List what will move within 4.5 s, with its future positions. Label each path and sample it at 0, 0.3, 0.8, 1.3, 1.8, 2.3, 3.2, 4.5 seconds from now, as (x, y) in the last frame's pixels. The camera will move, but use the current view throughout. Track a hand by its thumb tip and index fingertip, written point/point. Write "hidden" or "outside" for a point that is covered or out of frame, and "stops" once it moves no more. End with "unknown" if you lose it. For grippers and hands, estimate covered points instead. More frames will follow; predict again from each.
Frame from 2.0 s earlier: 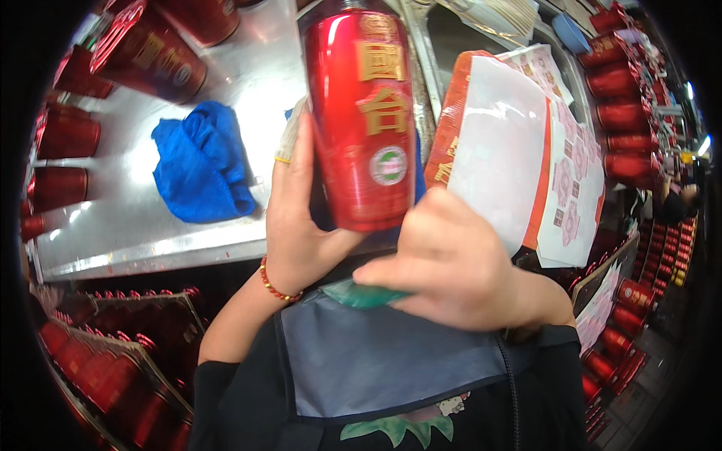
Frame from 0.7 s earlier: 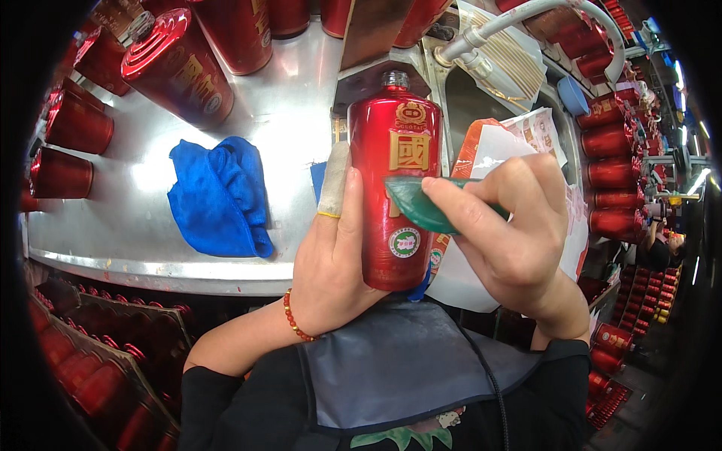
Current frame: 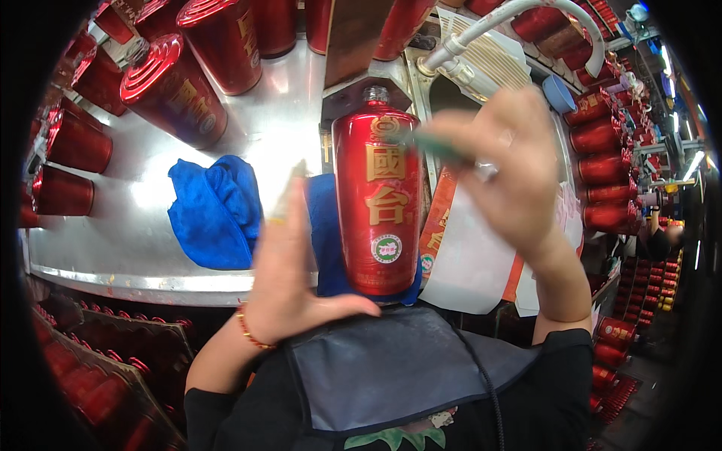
green plastic scraper: (434, 144) (397, 320) (511, 264) (579, 242) (567, 213) (582, 209) (489, 262) (446, 272)
crumpled blue cloth: (214, 212) (220, 211) (398, 217) (223, 207) (237, 220) stops
clear decal with gold planet design: hidden hidden hidden hidden hidden (579, 182) (407, 255) (383, 211)
left hand: (367, 295)/(302, 167) (249, 206)/(237, 168) (386, 215)/(401, 183) (195, 188)/(200, 160) (352, 296)/(334, 238) (381, 270)/(392, 202) (393, 288)/(332, 168) (353, 223)/(332, 168)
right hand: (445, 156)/(436, 132) (425, 317)/(409, 303) (511, 266)/(525, 236) (592, 217)/(573, 224) (562, 197)/(571, 207) (587, 181)/(592, 183) (434, 227)/(425, 212) (413, 226)/(402, 175)

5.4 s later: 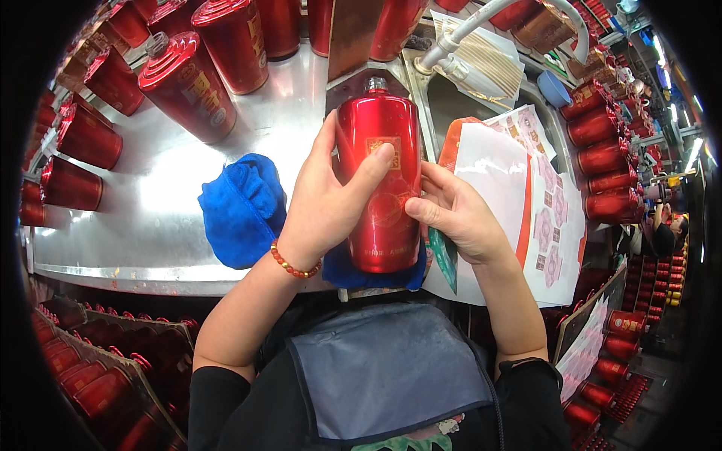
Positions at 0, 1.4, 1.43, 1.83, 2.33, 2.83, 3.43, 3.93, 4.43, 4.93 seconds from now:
green plastic scraper: (442, 254) (447, 253) (448, 251) (445, 251) (447, 245) (447, 261) (445, 258) (427, 91) (459, 171) (422, 200)
left hand: (389, 150)/(354, 113) (384, 166)/(370, 134) (384, 158)/(372, 133) (388, 143)/(375, 129) (387, 143)/(374, 133) (362, 202)/(338, 154) (362, 215)/(332, 159) (399, 254)/(330, 143) (397, 252)/(329, 141) (383, 264)/(333, 144)
right hand: (407, 201)/(394, 160) (412, 205)/(397, 164) (412, 202)/(398, 164) (409, 200)/(394, 164) (413, 186)/(394, 166) (414, 208)/(400, 168) (420, 202)/(404, 168) (430, 109)/(425, 81) (447, 183)/(446, 159) (443, 215)/(435, 192)

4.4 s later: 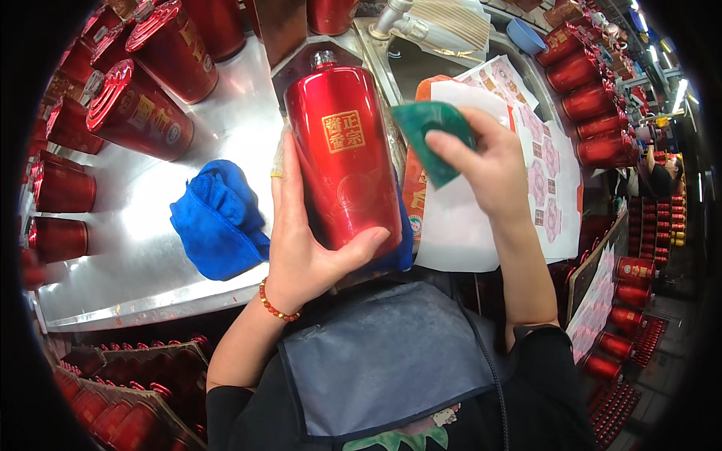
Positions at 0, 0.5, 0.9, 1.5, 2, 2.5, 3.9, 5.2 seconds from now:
green plastic scraper: (432, 135) (395, 175) (394, 257) (391, 265) (375, 202) (393, 117) (387, 203) (546, 139)
crumpled blue cloth: (219, 220) (219, 220) (219, 220) (219, 220) (219, 220) (219, 220) (229, 209) (208, 217)
clear decal with gold planet design: (360, 194) (351, 187) (360, 182) (365, 181) (365, 184) (364, 187) (344, 190) hidden
left hand: (380, 234)/(285, 130) (370, 247)/(288, 133) (372, 234)/(297, 129) (373, 221)/(308, 135) (374, 225)/(308, 142) (367, 237)/(299, 148) (232, 213)/(209, 178) (369, 244)/(356, 168)
right hand: (421, 151)/(417, 125) (422, 187)/(406, 163) (421, 251)/(397, 238) (427, 252)/(387, 231) (393, 207)/(370, 183) (409, 108)/(401, 83) (404, 241)/(387, 229) (530, 100)/(525, 112)

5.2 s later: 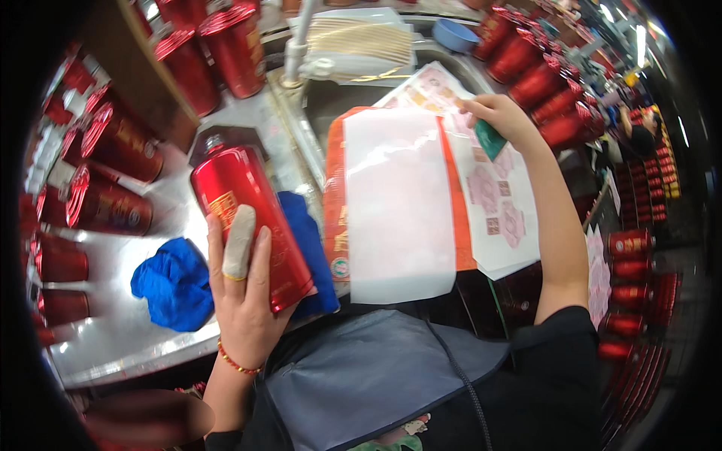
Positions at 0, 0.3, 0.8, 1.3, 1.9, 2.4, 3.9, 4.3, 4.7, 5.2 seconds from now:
green plastic scraper: (490, 139) (475, 161) (414, 181) (298, 184) (264, 197) (253, 201) (382, 199) (392, 209) (300, 195) (323, 233)
left hand: (306, 290)/(263, 232) (317, 301)/(225, 241) (310, 294)/(218, 236) (297, 301)/(222, 235) (317, 301)/(207, 220) (323, 297)/(205, 216) (293, 260)/(265, 177) (291, 314)/(287, 267) (227, 311)/(221, 275) (306, 302)/(226, 238)
right hand: (462, 103)/(462, 117) (446, 120)/(444, 132) (402, 153)/(392, 160) (303, 206)/(280, 184) (306, 197)/(262, 187) (295, 192)/(251, 179) (383, 208)/(380, 175) (395, 214)/(390, 183) (304, 206)/(302, 183) (328, 243)/(324, 224)

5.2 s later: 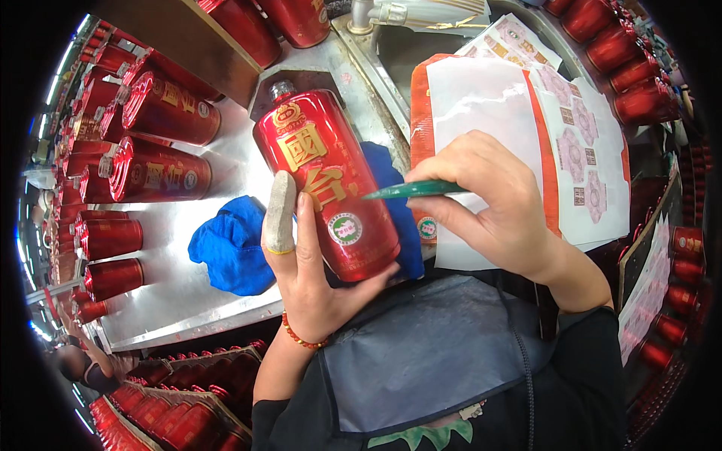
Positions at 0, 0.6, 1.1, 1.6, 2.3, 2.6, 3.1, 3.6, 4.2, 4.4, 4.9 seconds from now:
green plastic scraper: (415, 189) (401, 213) (443, 206) (448, 207) (461, 212) (458, 203) (445, 218) (437, 198) (429, 214) (430, 212) (425, 205)
left hand: (385, 264)/(298, 195) (388, 266)/(282, 199) (393, 268)/(285, 197) (393, 267)/(286, 197) (395, 263)/(286, 193) (391, 265)/(284, 193) (390, 269)/(283, 194) (391, 267)/(285, 191) (396, 261)/(329, 213) (394, 246)/(344, 224) (375, 224)/(346, 226)
right hand: (419, 201)/(418, 179) (413, 221)/(405, 196) (442, 205)/(431, 176) (446, 201)/(439, 173) (459, 207)/(450, 180) (456, 194)/(446, 175) (449, 218)/(435, 188) (432, 191)/(430, 174) (420, 209)/(419, 191) (423, 208)/(418, 186) (418, 207)/(415, 186)

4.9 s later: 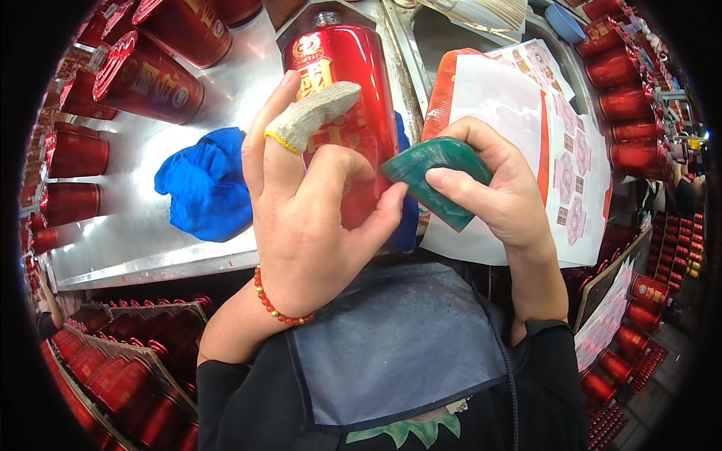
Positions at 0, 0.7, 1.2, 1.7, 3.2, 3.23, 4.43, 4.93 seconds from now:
green plastic scraper: (438, 178) (439, 171) (443, 156) (438, 155) (410, 223) (412, 224) (473, 280) (490, 242)
clear decal strip with small gold text: (368, 133) (341, 133) (334, 135) (328, 133) (333, 135) (333, 136) (338, 139) (357, 138)
left hand: (382, 185)/(357, 176) (337, 179)/(323, 186) (313, 180)/(298, 186) (302, 172)/(290, 184) (309, 171)/(304, 180) (310, 171)/(305, 181) (332, 196)/(330, 187) (370, 270)/(350, 204)
right hand: (432, 177)/(432, 157) (435, 167)/(430, 142) (432, 170)/(439, 122) (430, 167)/(434, 122) (417, 191)/(392, 169) (419, 194)/(396, 175) (464, 238)/(431, 235) (483, 173)/(451, 144)

